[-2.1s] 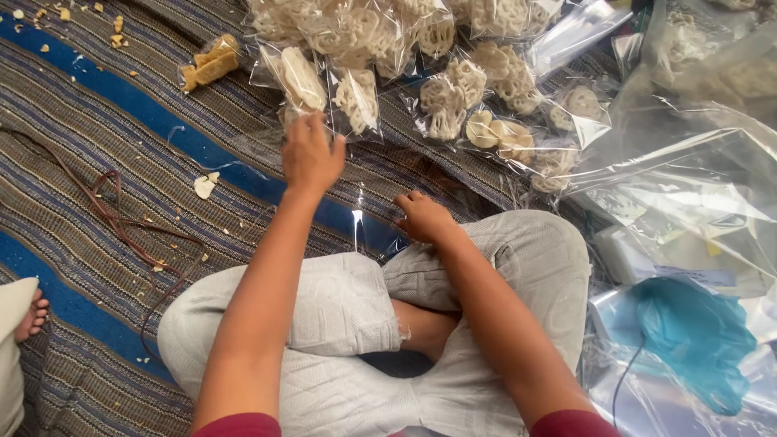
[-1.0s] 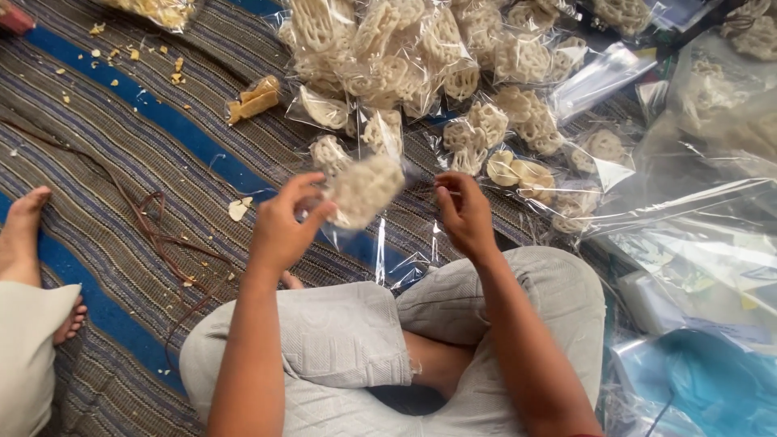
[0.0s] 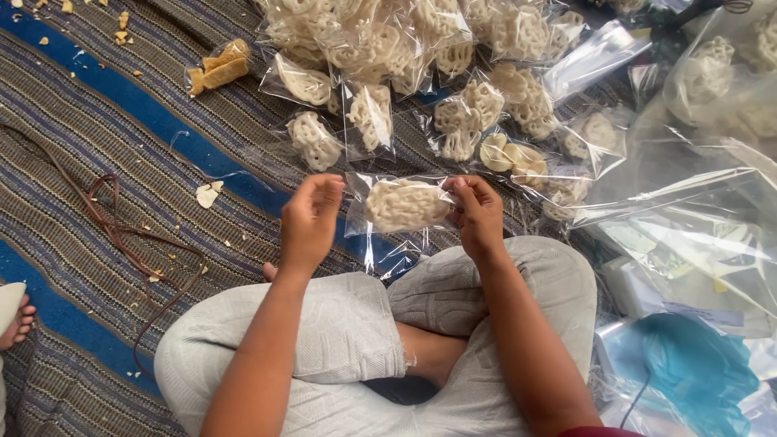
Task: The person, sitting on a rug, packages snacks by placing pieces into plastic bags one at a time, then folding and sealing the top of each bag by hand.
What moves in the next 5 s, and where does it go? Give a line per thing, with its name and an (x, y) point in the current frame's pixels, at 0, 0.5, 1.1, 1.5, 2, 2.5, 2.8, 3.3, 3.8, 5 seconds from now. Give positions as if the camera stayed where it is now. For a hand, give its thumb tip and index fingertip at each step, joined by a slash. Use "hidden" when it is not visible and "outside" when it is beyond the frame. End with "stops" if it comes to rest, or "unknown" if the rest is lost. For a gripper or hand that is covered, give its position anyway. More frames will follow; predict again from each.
small clear packet of white crackers: (403, 204) (396, 207) (399, 204) (396, 204) (385, 213) (386, 219) (384, 215) (373, 211) (335, 202) (388, 232)
left hand: (335, 179)/(340, 186) (349, 187)/(347, 183) (339, 182)/(342, 182) (334, 184)/(341, 185) (368, 200)/(368, 199) (391, 213)/(388, 211) (372, 210)/(371, 209) (337, 204)/(342, 202) (249, 181)/(259, 176) (375, 204)/(373, 201)
right hand: (457, 175)/(447, 180) (444, 182)/(441, 177) (443, 184)/(440, 180) (448, 181)/(442, 183) (411, 206)/(408, 201) (393, 213)/(393, 209) (400, 208)/(401, 207) (407, 205)/(411, 203) (446, 187)/(447, 190) (414, 213)/(419, 189)

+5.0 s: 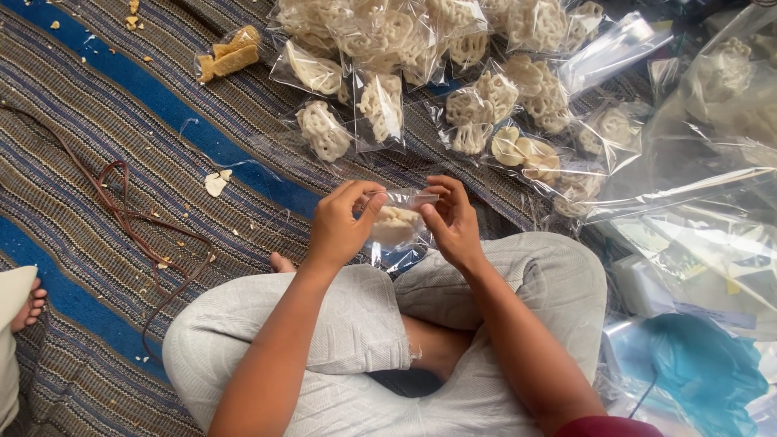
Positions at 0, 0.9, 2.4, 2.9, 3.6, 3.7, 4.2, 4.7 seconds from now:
small clear packet of white crackers: (396, 223) (400, 213) (386, 222) (380, 228) (384, 228) (383, 228) (382, 228) (377, 228)
left hand: (384, 195)/(382, 191) (393, 202)/(391, 205) (361, 187)/(365, 194) (368, 191)/(372, 198) (373, 191)/(374, 197) (375, 192)/(374, 197) (366, 188)/(368, 195) (365, 185)/(365, 191)
right hand: (423, 205)/(428, 180) (410, 204)/(412, 192) (431, 196)/(432, 201) (427, 205)/(425, 201) (427, 211)/(426, 207) (426, 211)/(426, 208) (422, 207)/(421, 201) (421, 208)/(418, 206)

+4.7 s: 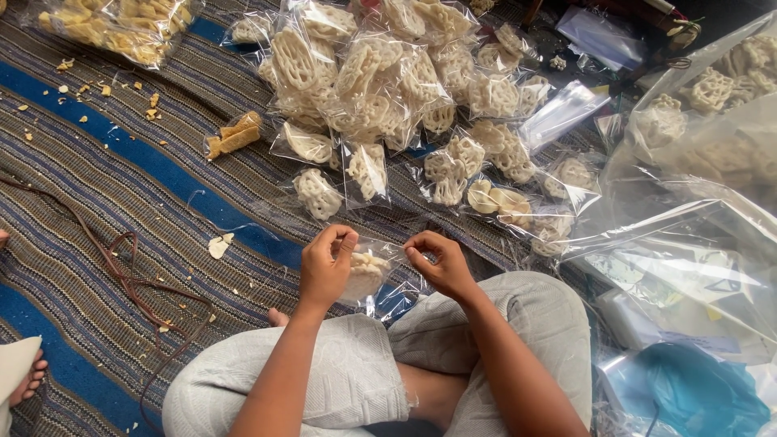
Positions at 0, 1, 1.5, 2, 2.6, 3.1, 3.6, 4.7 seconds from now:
left hand: (353, 233)/(355, 239) (358, 235)/(358, 241) (356, 236)/(357, 241) (361, 237)/(360, 242) (359, 237)/(359, 242) (361, 239)/(360, 243) (359, 242)/(358, 247) (349, 255)/(347, 256)

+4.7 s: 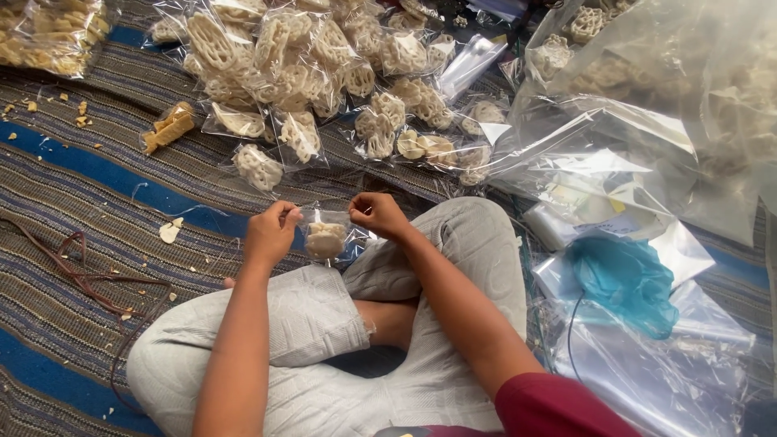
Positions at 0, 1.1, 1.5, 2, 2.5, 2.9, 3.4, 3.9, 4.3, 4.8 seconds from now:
small clear packet of white crackers: (325, 237) (342, 231) (345, 228) (379, 171) (404, 170) (402, 161) (384, 168) (382, 200) stops
long clear plastic bag: (340, 243) (340, 243) (340, 243) (321, 227) (291, 233) (302, 220) (302, 218) (318, 195) (322, 191) (319, 185)
left hand: (296, 211)/(296, 214) (325, 203)/(325, 206) (311, 202)/(319, 207) (348, 238)/(327, 216) (294, 263)/(287, 235) (348, 251)/(341, 227) (346, 247)/(345, 225) (338, 218)/(338, 217) (340, 216)/(342, 215) (327, 207)/(329, 209)
right hand: (348, 216)/(348, 213) (369, 199)/(367, 200) (353, 240)/(359, 199) (373, 188)/(388, 180) (402, 182)/(418, 177) (394, 176)/(407, 168) (377, 181)/(400, 165) (353, 190)/(365, 191) (347, 210)/(350, 203) (354, 188)/(360, 170)

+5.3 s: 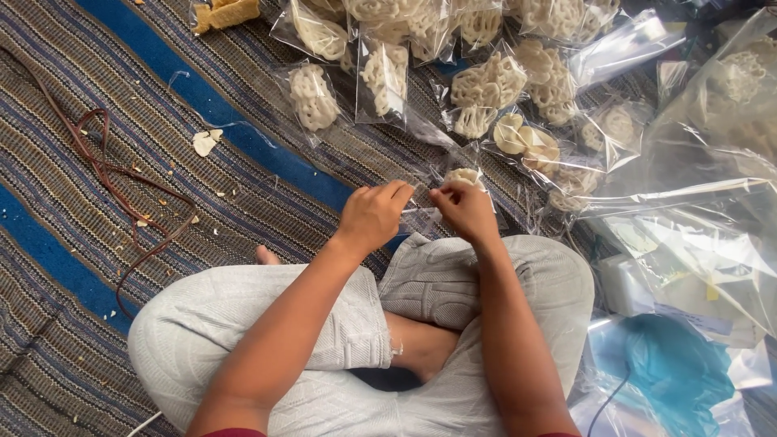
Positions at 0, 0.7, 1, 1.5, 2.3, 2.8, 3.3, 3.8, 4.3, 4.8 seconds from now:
small clear packet of white crackers: (464, 186) (464, 186) (464, 186) (464, 186) (464, 186) (468, 194) (537, 210) (418, 178) (439, 157) (451, 152)
long clear plastic bag: (410, 168) (382, 172) (367, 182) (403, 177) (407, 166) (404, 169) (400, 169) (404, 166) (422, 166) (426, 160)
left hand: (398, 197)/(407, 192) (404, 189)/(405, 192) (413, 193)/(414, 196) (437, 206)/(434, 210) (403, 199)/(407, 189) (414, 194)/(394, 180) (408, 180)/(406, 158) (436, 207)/(444, 183) (472, 263)/(495, 241) (490, 286)/(511, 257)
right hand: (429, 194)/(435, 192) (415, 198)/(406, 193) (393, 224)/(399, 205) (413, 216)/(416, 201) (410, 220)/(405, 220) (467, 210)/(487, 200) (562, 214)/(560, 208) (428, 202)/(429, 187) (428, 165)/(442, 160) (479, 162)/(445, 178)

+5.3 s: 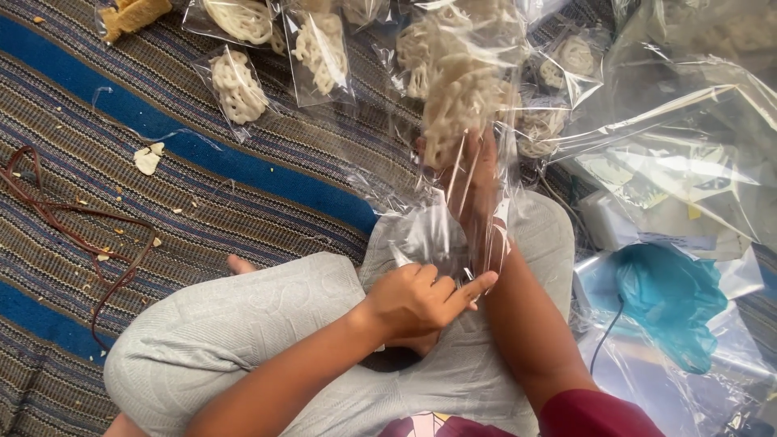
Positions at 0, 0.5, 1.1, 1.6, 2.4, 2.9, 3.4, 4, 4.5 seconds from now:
small clear packet of white crackers: (461, 103) (443, 87) (421, 174) (363, 157) (416, 119) (417, 162) (390, 218) (383, 198) (347, 172)
long clear plastic bag: (443, 127) (442, 139) (377, 140) (371, 147) (425, 141) (411, 156) (332, 188) (363, 174) (365, 171)
left hand: (472, 299)/(496, 275) (367, 177)/(346, 170) (346, 170)/(339, 163) (455, 270)/(449, 224) (475, 318)/(470, 305) (290, 122)/(248, 103) (318, 99)/(386, 112) (316, 139)/(309, 104) (451, 286)/(437, 200)
right hand: (472, 143)/(468, 125) (480, 130)/(445, 129) (481, 193)/(430, 152) (384, 217)/(400, 174) (414, 212)/(422, 179) (426, 222)/(431, 188) (409, 232)/(412, 182) (396, 240)/(395, 180) (398, 229)/(409, 177)

